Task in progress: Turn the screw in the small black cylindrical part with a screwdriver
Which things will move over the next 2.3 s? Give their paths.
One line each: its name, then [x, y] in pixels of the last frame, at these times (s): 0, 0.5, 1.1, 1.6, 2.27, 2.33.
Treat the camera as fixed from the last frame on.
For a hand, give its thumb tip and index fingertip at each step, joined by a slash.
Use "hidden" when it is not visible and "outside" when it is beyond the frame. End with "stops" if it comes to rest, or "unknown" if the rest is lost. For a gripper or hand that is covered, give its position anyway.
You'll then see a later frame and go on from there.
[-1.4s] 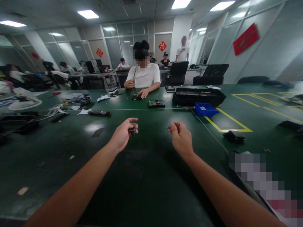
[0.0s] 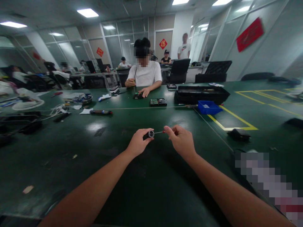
small red-handled screwdriver: [163, 132] [162, 133] [166, 131] [168, 130] stops
right hand: [165, 127]/[168, 135] [165, 129]/[163, 132] [173, 124]/[170, 127] [177, 124]/[173, 127] stops

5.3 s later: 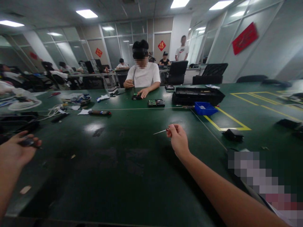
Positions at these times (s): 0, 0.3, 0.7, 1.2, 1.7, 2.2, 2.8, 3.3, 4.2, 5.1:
black cylindrical part with silver rim: hidden [70, 129] [118, 124] [152, 141] [146, 137] [147, 135] [147, 136] [145, 133] [147, 134] [148, 137]
right hand: [171, 125]/[168, 127] [171, 125]/[168, 127] [171, 124]/[169, 127] [170, 124]/[168, 127] [168, 124]/[166, 129] [165, 127]/[163, 128] [161, 128]/[166, 137] [160, 132]/[158, 129] [165, 128]/[160, 126] [170, 124]/[167, 128]

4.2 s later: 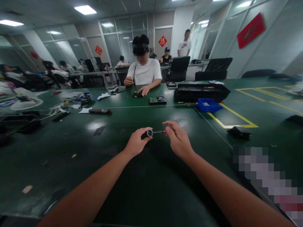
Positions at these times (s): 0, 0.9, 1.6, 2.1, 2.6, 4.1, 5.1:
right hand: [167, 127]/[162, 124] [172, 122]/[169, 126] [168, 124]/[166, 127] [166, 124]/[165, 129] [164, 127]/[162, 129] [171, 123]/[168, 126] [170, 124]/[168, 128]

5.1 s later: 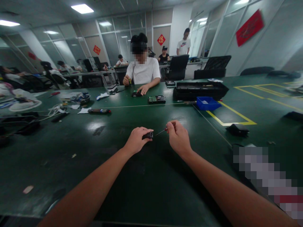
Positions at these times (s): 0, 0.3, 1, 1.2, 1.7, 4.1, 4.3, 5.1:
black cylindrical part with silver rim: [149, 135] [149, 136] [141, 125] [141, 128] [151, 137] hidden hidden hidden
left hand: [151, 139]/[154, 130] [151, 139]/[154, 131] [146, 127]/[144, 120] [149, 128]/[146, 126] [156, 139]/[155, 138] unknown
right hand: [169, 122]/[166, 126] [168, 123]/[165, 127] [169, 122]/[167, 126] [169, 122]/[166, 126] [170, 122]/[167, 126] [168, 123]/[165, 127] [167, 123]/[165, 127] [162, 127]/[160, 129]

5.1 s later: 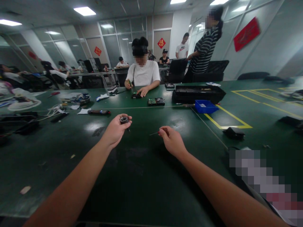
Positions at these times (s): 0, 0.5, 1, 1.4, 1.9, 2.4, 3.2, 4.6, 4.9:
black cylindrical part with silver rim: [124, 120] [145, 132] [147, 136] [145, 134] stops
left hand: [131, 123]/[127, 116] [148, 136]/[149, 128] [149, 140]/[152, 132] [148, 138]/[149, 130] stops
right hand: [161, 130]/[159, 131] [166, 124]/[165, 130] [164, 125]/[163, 128] [164, 126]/[162, 128] [161, 126]/[167, 138] [159, 129]/[160, 132] [160, 130]/[157, 131] [161, 128]/[158, 131] [163, 125]/[161, 127]

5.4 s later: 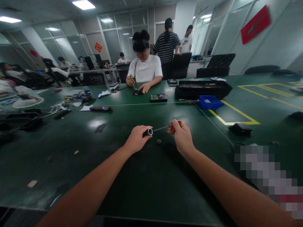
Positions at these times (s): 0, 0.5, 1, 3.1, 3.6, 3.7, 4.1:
black cylindrical part with silver rim: [148, 132] [153, 137] hidden hidden hidden hidden hidden
left hand: [151, 136]/[153, 128] [159, 140]/[157, 134] [160, 144]/[160, 140] unknown

